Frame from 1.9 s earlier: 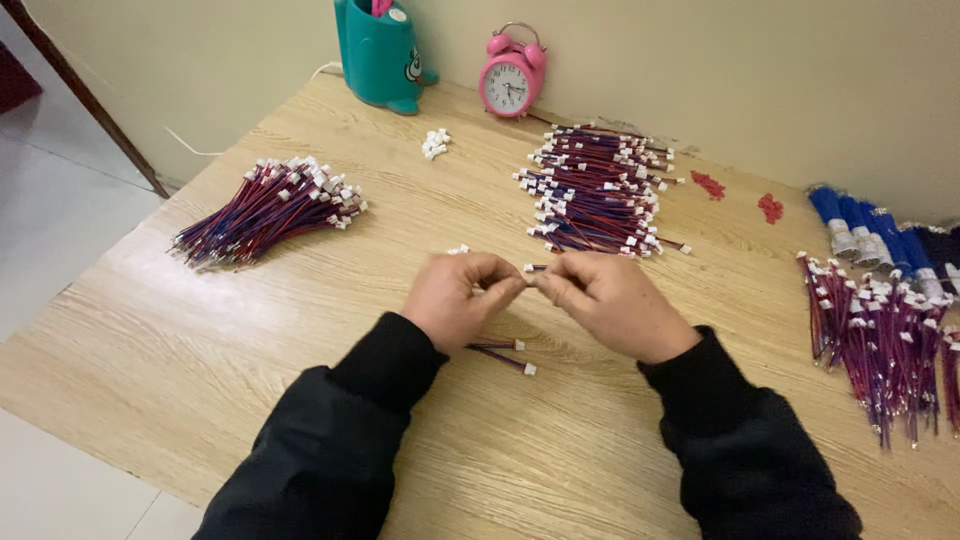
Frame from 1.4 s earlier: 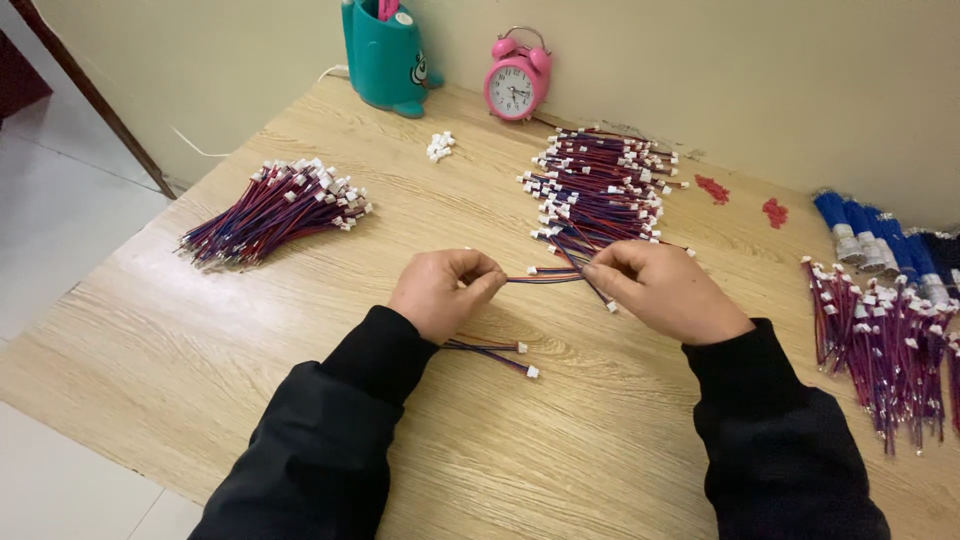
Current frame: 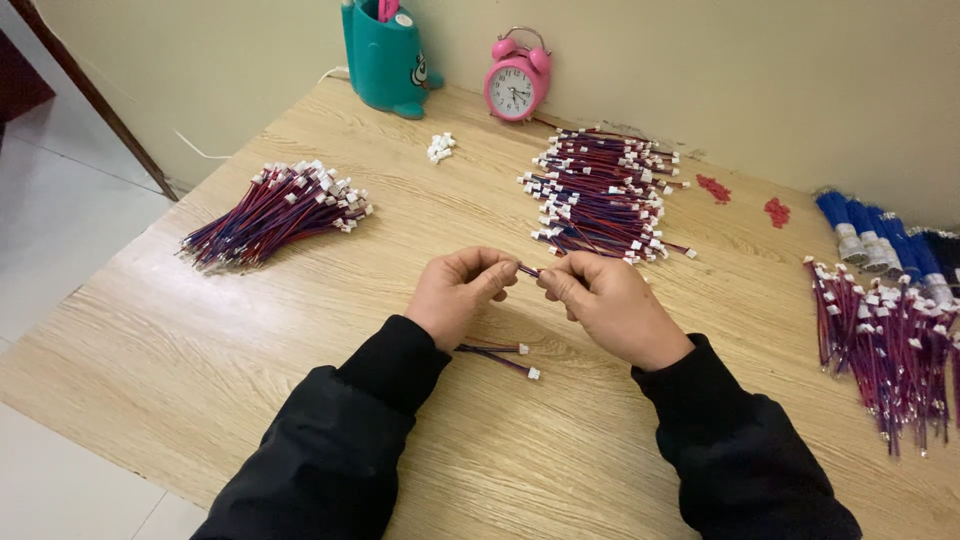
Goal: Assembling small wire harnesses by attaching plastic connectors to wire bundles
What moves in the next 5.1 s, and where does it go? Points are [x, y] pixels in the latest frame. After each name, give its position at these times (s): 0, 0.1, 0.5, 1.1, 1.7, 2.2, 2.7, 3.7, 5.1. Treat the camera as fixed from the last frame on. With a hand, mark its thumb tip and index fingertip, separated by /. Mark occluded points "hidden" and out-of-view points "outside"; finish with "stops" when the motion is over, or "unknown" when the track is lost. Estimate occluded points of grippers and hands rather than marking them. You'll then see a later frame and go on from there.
small white plastic connector: hidden hidden hidden hidden hidden [454, 268] [476, 273] [521, 282] [511, 279]
left hand: [515, 267]/[515, 264] [514, 266]/[514, 264] [511, 261]/[516, 264] [517, 267]/[519, 268] [456, 279]/[456, 267] [463, 277]/[462, 267] [472, 287]/[466, 278] [515, 279]/[517, 276] [505, 275]/[512, 267]
right hand: [547, 272]/[544, 285] [549, 273]/[546, 286] [542, 268]/[540, 277] [535, 273]/[534, 275] [537, 290]/[535, 291] stops

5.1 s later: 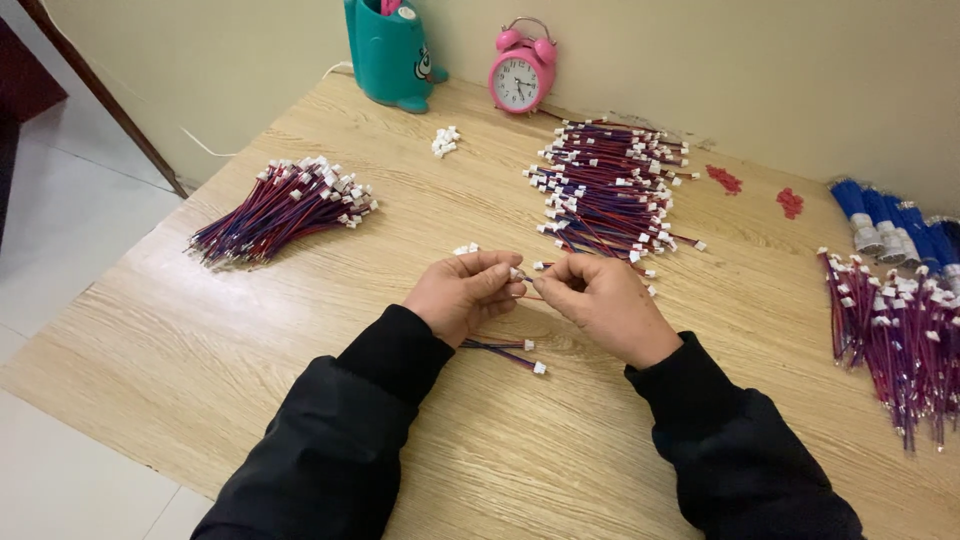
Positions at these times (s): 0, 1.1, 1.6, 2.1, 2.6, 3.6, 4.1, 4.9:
left hand: [510, 269]/[517, 261] [514, 271]/[519, 264] [515, 273]/[520, 265] [520, 276]/[523, 269] [520, 276]/[521, 269] [514, 260]/[516, 260] [521, 262]/[520, 267] [498, 253]/[505, 254]
right hand: [541, 287]/[542, 288] [542, 285]/[543, 287] [541, 286]/[543, 286] [540, 287]/[539, 290] [540, 284]/[539, 283] [535, 277]/[536, 269] [541, 274]/[538, 279] [519, 284]/[520, 275]

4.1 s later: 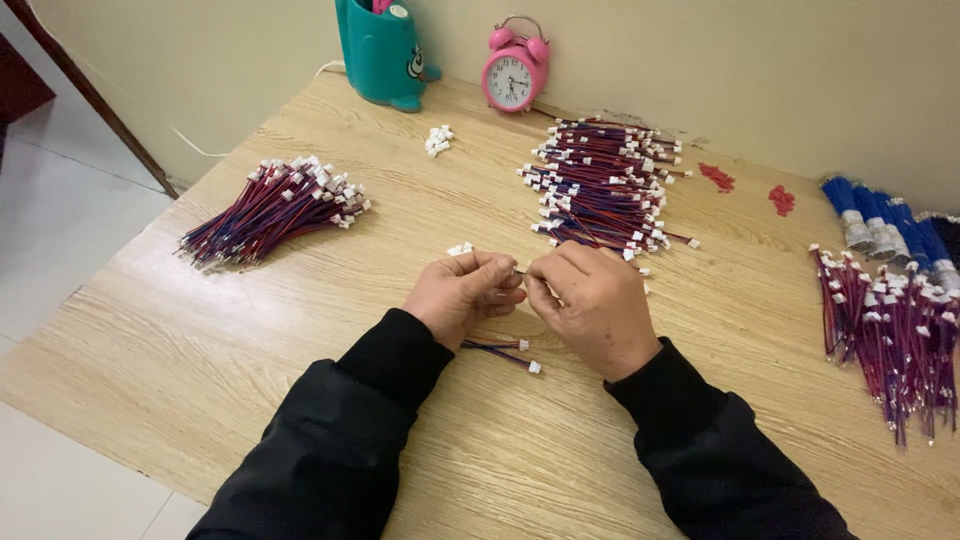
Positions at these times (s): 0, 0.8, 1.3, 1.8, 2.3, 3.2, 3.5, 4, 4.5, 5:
red and blue wire harness: [526, 276] [521, 272] [517, 266] [522, 266] [521, 265] [522, 266] [522, 269] [541, 262] [530, 268] [574, 248]
small white plastic connector: [514, 270] [498, 258] [499, 260] [506, 264] [505, 264] [505, 265] [507, 268] [508, 264] [522, 266] hidden
left hand: [514, 261]/[514, 266] [491, 252]/[498, 253] [494, 254]/[500, 253] [500, 261]/[506, 258] [499, 260]/[506, 258] [501, 263]/[509, 260] [505, 265]/[510, 260] [506, 264]/[509, 256] [514, 270]/[516, 260] [500, 314]/[502, 288]
right hand: [534, 274]/[531, 278] [512, 284]/[513, 274] [510, 279]/[511, 275] [534, 263]/[535, 276] [532, 267]/[533, 275] [536, 266]/[536, 277] [536, 266]/[537, 279] [530, 269]/[534, 258] [528, 274]/[529, 280] [568, 270]/[562, 248]

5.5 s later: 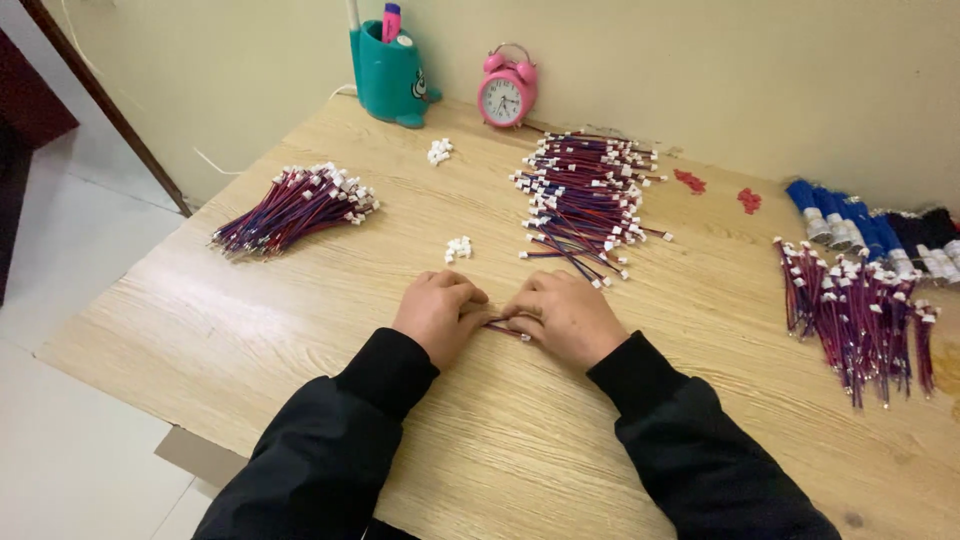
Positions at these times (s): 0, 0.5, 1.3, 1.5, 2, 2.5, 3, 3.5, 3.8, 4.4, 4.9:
red and blue wire harness: [497, 318] [528, 288] [528, 281] [539, 286] [536, 282] [501, 265] [500, 261] stops
left hand: [488, 316]/[485, 299] [518, 291]/[518, 287] [528, 286]/[527, 269] [530, 288]/[533, 284] [489, 284]/[494, 286] [495, 267]/[499, 262] [492, 265]/[495, 262] [500, 268]/[498, 263] [499, 262]/[498, 260] stops
right hand: [506, 324]/[510, 315] [541, 294]/[538, 288] [553, 288]/[558, 287] [546, 291]/[556, 292] [584, 285]/[587, 282] [515, 272]/[515, 282] [517, 269]/[515, 275] [511, 266]/[510, 279] stops

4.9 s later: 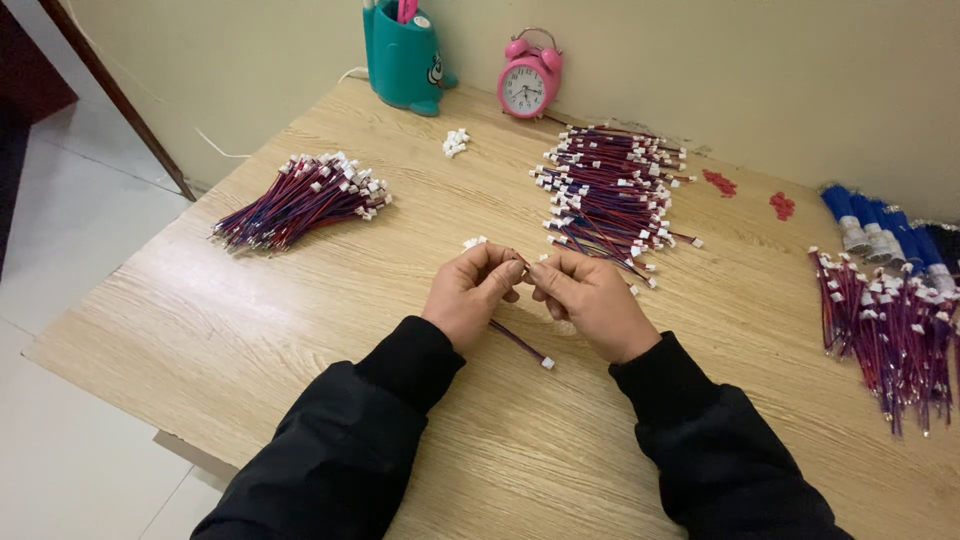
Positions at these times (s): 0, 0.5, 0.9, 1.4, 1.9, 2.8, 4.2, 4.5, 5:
left hand: [522, 262]/[521, 261] [527, 265]/[521, 268] [525, 262]/[519, 262] [507, 254]/[507, 254] [508, 255]/[509, 253] [510, 261]/[515, 261] [506, 262]/[506, 271] [508, 265]/[511, 273] [441, 232]/[441, 223]
right hand: [535, 267]/[534, 284] [530, 268]/[530, 279] [530, 259]/[530, 275] [531, 265]/[531, 276] [529, 267]/[528, 258] [528, 271]/[526, 272] [530, 270]/[528, 282] [526, 273]/[524, 270] [533, 278]/[532, 280]

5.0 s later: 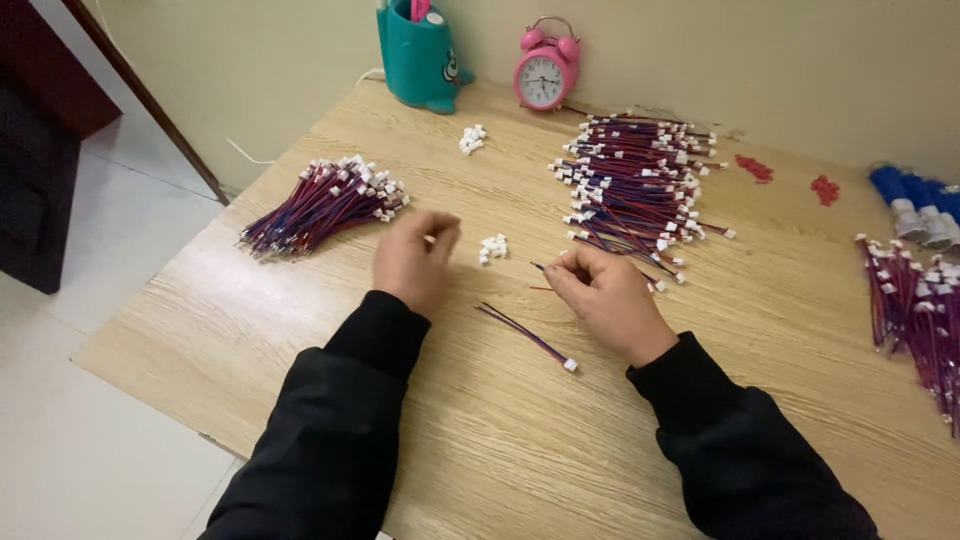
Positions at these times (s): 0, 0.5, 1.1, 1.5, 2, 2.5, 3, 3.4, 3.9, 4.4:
small white plastic connector: [485, 258] [491, 255] [535, 259] [532, 261] [530, 258] [533, 262] [537, 263] [538, 264] [541, 270] [544, 270]
left hand: [457, 231]/[457, 221] [492, 259]/[479, 254] [538, 267]/[535, 252] [533, 266]/[534, 252] [525, 258]/[537, 247] [529, 262]/[536, 256] [529, 262]/[540, 258] [533, 263]/[541, 259] [536, 268]/[542, 260] [539, 269]/[544, 263]

